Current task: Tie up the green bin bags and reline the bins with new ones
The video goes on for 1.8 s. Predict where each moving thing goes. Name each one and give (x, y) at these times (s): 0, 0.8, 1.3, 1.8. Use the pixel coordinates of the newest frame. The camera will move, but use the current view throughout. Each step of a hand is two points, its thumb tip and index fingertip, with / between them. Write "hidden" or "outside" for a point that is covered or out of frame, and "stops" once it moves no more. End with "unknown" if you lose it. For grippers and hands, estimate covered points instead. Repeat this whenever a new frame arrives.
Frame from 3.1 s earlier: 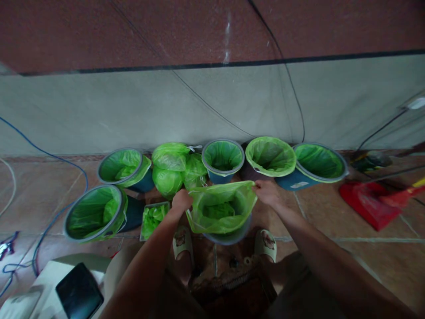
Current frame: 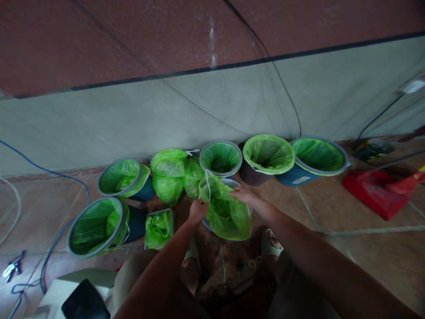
filled green drawstring bin bag: (226, 209) (226, 197) (230, 203) (229, 204)
left hand: (205, 205)/(207, 207) (184, 180)/(188, 179) (203, 199)/(198, 193) (199, 201)/(199, 198)

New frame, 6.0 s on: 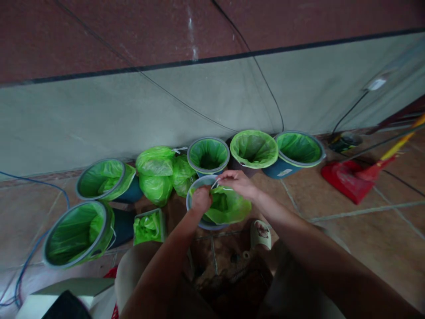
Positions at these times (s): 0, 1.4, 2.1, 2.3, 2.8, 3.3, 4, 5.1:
filled green drawstring bin bag: (227, 205) (219, 202) (212, 200) (217, 196) (216, 204) (222, 206) (217, 206) (221, 202)
left hand: (209, 194)/(211, 190) (201, 175)/(204, 179) (199, 170)/(202, 171) (198, 168)/(201, 167) (219, 176)/(225, 174) (225, 191)/(227, 198) (218, 185)/(220, 193) (219, 184)/(222, 183)

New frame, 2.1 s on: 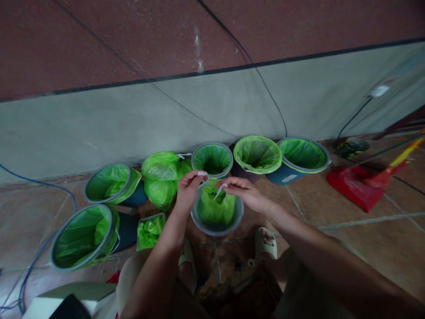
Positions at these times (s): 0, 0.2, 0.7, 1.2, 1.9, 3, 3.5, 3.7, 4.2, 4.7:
filled green drawstring bin bag: (216, 205) (222, 201) (220, 208) (227, 211) (221, 210) (225, 206) (225, 205) (223, 205) (219, 208) (225, 209)
left hand: (204, 175)/(207, 175) (203, 172)/(206, 171) (224, 181)/(230, 178) (229, 195)/(232, 203) (222, 190)/(225, 198) (223, 188)/(226, 188) (219, 189)/(223, 191) (215, 188)/(218, 193) (214, 181)/(212, 191) (228, 193)/(226, 200)
right hand: (225, 189)/(224, 190) (239, 166)/(240, 170) (221, 180)/(225, 190) (235, 164)/(231, 163) (226, 193)/(228, 195) (227, 187)/(225, 190) (238, 181)/(236, 185) (236, 180)/(235, 184) (229, 188)/(229, 189) (236, 166)/(226, 169)

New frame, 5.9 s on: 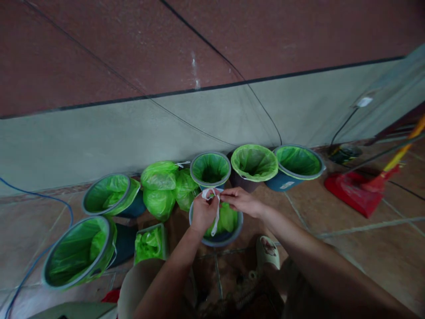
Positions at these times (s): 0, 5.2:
filled green drawstring bin bag: (222, 218) (165, 211)
left hand: (218, 197)/(218, 196) (130, 192)/(132, 184)
right hand: (219, 198)/(218, 204) (162, 205)/(165, 203)

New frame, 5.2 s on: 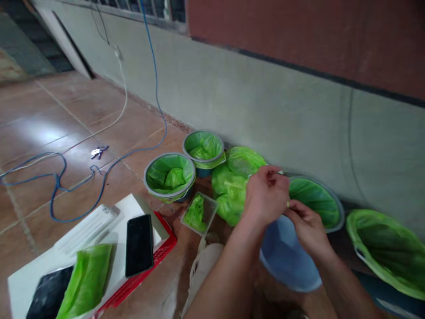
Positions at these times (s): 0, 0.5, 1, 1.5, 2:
new empty green bin bag: hidden (372, 284) (394, 292) (378, 262) (371, 267)
left hand: (287, 180)/(286, 170) (334, 240)/(349, 228) (304, 213)/(313, 205) (334, 221)/(339, 213) (362, 257)/(384, 255)
right hand: (288, 211)/(287, 210) outside/(424, 272) outside outside (403, 281)/(388, 258)

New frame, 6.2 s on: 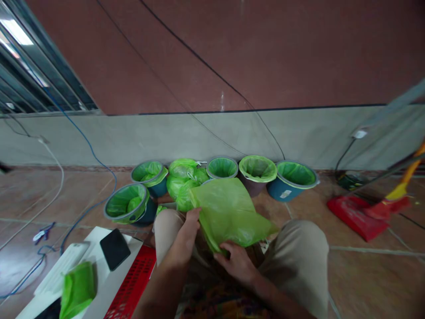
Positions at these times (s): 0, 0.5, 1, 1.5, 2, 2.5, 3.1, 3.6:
new empty green bin bag: (229, 214) (220, 220) (216, 206) (226, 199) (231, 193) (234, 193) (239, 206) (219, 216)
left hand: (202, 206)/(207, 208) (191, 203)/(189, 199) (180, 201)/(180, 196) (181, 195)/(181, 188) (179, 185)/(173, 167) (180, 185)/(180, 178) (174, 175)/(170, 179) (169, 188)/(168, 188)
right hand: (218, 252)/(217, 249) (250, 192)/(249, 194) (257, 202)/(248, 203) (290, 197)/(289, 188) (306, 194)/(302, 178) (302, 194)/(298, 191) (310, 180)/(307, 181) (283, 190)/(264, 199)

